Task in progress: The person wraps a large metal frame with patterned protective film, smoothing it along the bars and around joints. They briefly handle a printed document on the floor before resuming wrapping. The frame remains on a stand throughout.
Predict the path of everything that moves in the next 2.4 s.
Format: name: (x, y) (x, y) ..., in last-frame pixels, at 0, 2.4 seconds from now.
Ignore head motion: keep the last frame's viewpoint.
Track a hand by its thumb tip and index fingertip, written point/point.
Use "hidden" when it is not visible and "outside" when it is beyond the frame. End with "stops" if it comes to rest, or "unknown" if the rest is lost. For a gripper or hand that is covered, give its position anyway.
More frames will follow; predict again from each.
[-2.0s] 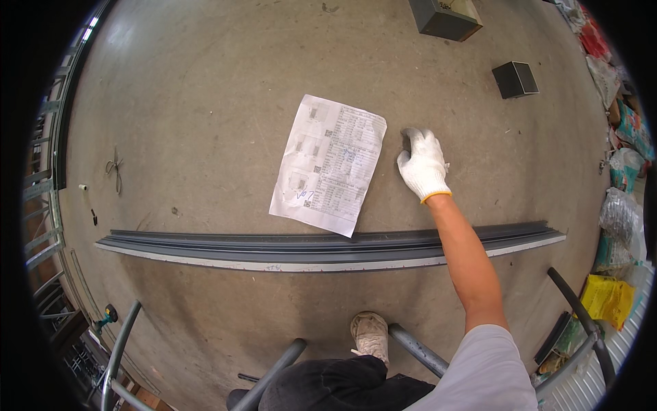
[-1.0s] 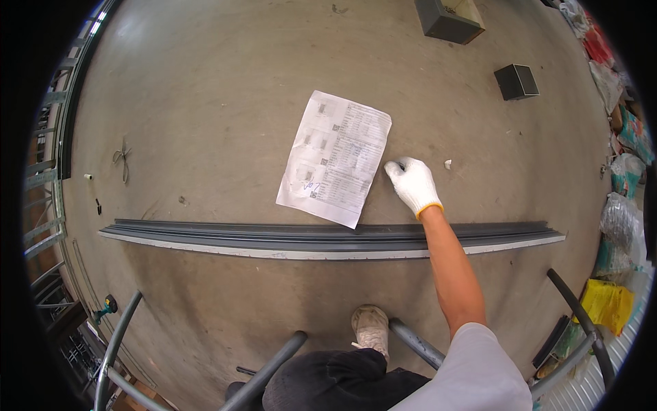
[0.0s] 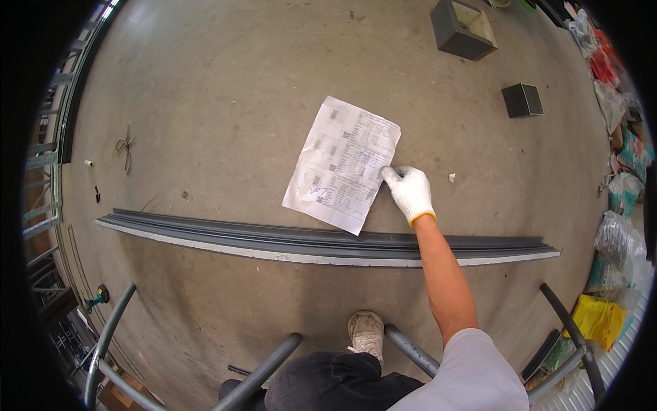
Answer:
printed paper document: (343, 164) (366, 166)
right hand: (384, 169)/(391, 175) (330, 191)/(337, 187)

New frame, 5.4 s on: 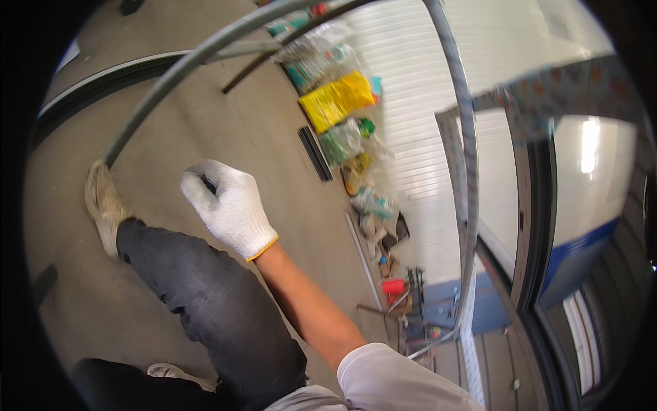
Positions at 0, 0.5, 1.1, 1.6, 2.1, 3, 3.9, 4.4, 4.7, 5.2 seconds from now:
roll of patterned protective film: hidden hidden (542, 104) (542, 104) (524, 123) (445, 156) (537, 146) (428, 217) (564, 213) (559, 228)
right hand: (188, 179)/(191, 175) (206, 182)/(208, 178) (79, 320)/(70, 261) (617, 146)/(605, 115) (535, 133)/(499, 102) (451, 153)/(428, 142) (542, 153)/(511, 124) (427, 175)/(408, 176) (494, 169)/(472, 163) (436, 201)/(403, 193)

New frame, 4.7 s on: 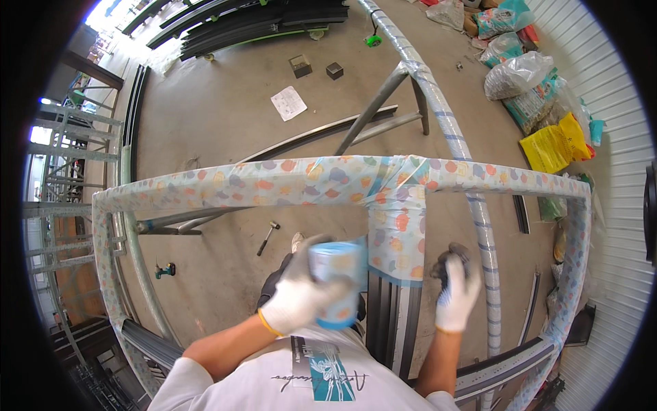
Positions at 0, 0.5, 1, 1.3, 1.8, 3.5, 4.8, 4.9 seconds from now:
roll of patterned protective film: (337, 283) (349, 305) (362, 326) (446, 349) (375, 301) (416, 319) (417, 333) (406, 336)
left hand: (353, 289)/(336, 247) (364, 266)/(366, 258) (360, 337)/(368, 294) (371, 344)/(393, 327) (388, 305)/(392, 297) (423, 314)/(424, 317) (407, 333)/(406, 330) (405, 330)/(400, 324)
right hand: (445, 259)/(445, 246) (425, 263)/(415, 246) (432, 316)/(441, 299) (441, 345)/(465, 302) (410, 291)/(408, 284) (360, 312)/(372, 306) (345, 330)/(352, 328) (355, 324)/(364, 326)

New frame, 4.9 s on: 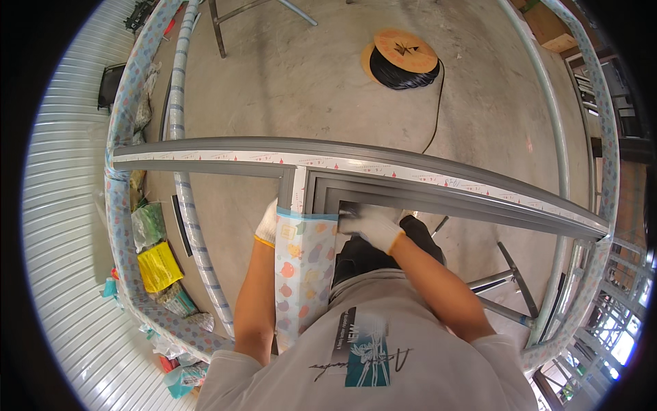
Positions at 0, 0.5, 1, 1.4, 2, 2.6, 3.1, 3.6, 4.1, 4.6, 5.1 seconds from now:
roll of patterned protective film: (290, 200) (372, 246) (283, 220) (247, 239) (334, 140) (341, 104) (365, 261) (331, 205) (287, 131) (260, 224) (297, 161)
left hand: (292, 197)/(299, 193) (276, 193)/(277, 194) (294, 234)/(256, 169) (227, 236)/(235, 192) (320, 141)/(330, 135) (250, 239)/(253, 234) (365, 262)/(355, 237) (348, 157)/(347, 145) (387, 261)/(393, 239) (232, 235)/(254, 206) (314, 192)/(314, 178)
right hand: (350, 225)/(340, 220) (368, 259)/(368, 220) (308, 240)/(311, 179) (273, 233)/(248, 199) (334, 139)/(335, 123) (334, 81)/(301, 91) (370, 266)/(338, 241) (318, 129)/(314, 116) (286, 114)/(279, 120) (271, 235)/(255, 196) (313, 127)/(316, 120)

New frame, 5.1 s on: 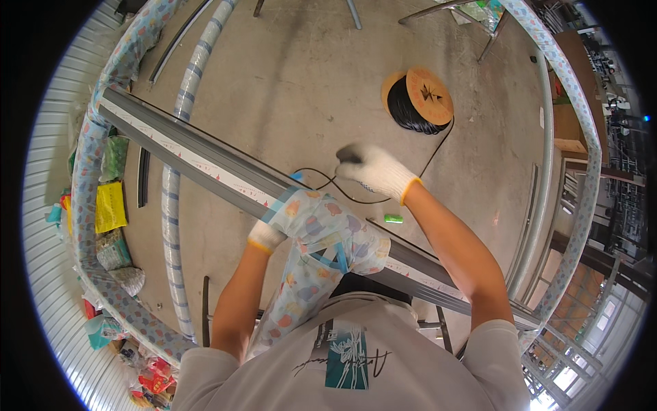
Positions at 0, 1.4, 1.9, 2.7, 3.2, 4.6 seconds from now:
roll of patterned protective film: (296, 180) (307, 310) (341, 311) (248, 219) (350, 177) (236, 224)
left hand: (303, 219)/(306, 202) (275, 291)/(284, 283) (301, 295)/(288, 293) (240, 228)/(256, 210) (302, 242)/(291, 203) (231, 217)/(244, 210)
right hand: (336, 170)/(338, 158) (344, 329)/(342, 284) (341, 310)/(337, 288) (339, 288)/(345, 280) (317, 159)/(317, 156) (264, 150)/(261, 152)

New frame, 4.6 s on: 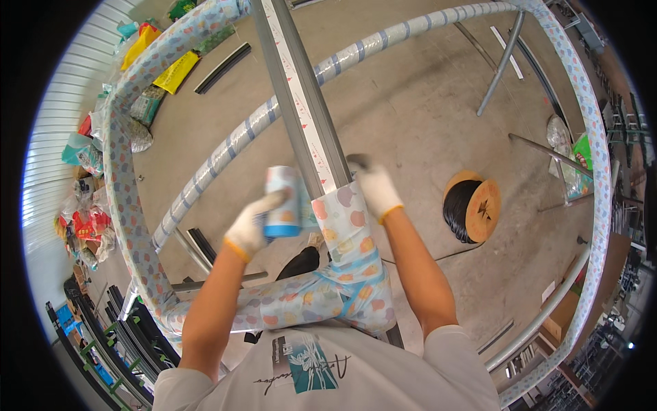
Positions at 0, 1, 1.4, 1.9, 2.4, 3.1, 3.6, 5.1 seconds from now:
roll of patterned protective film: (281, 201) (271, 124) (338, 135) (256, 109) (301, 88) (304, 88) (295, 87) (295, 87)
left hand: (284, 195)/(294, 193) (270, 119)/(271, 106) (281, 137)/(291, 140) (254, 100)/(255, 90) (279, 82)/(266, 79) (288, 80)/(287, 80) (241, 111)/(237, 107) (319, 275)/(313, 265)
right hand: (352, 165)/(345, 162) (353, 90)/(344, 91) (333, 109)/(322, 113) (340, 83)/(341, 72) (307, 65)/(320, 62) (299, 67)/(319, 61) (311, 31)/(362, 34) (376, 250)/(367, 246)

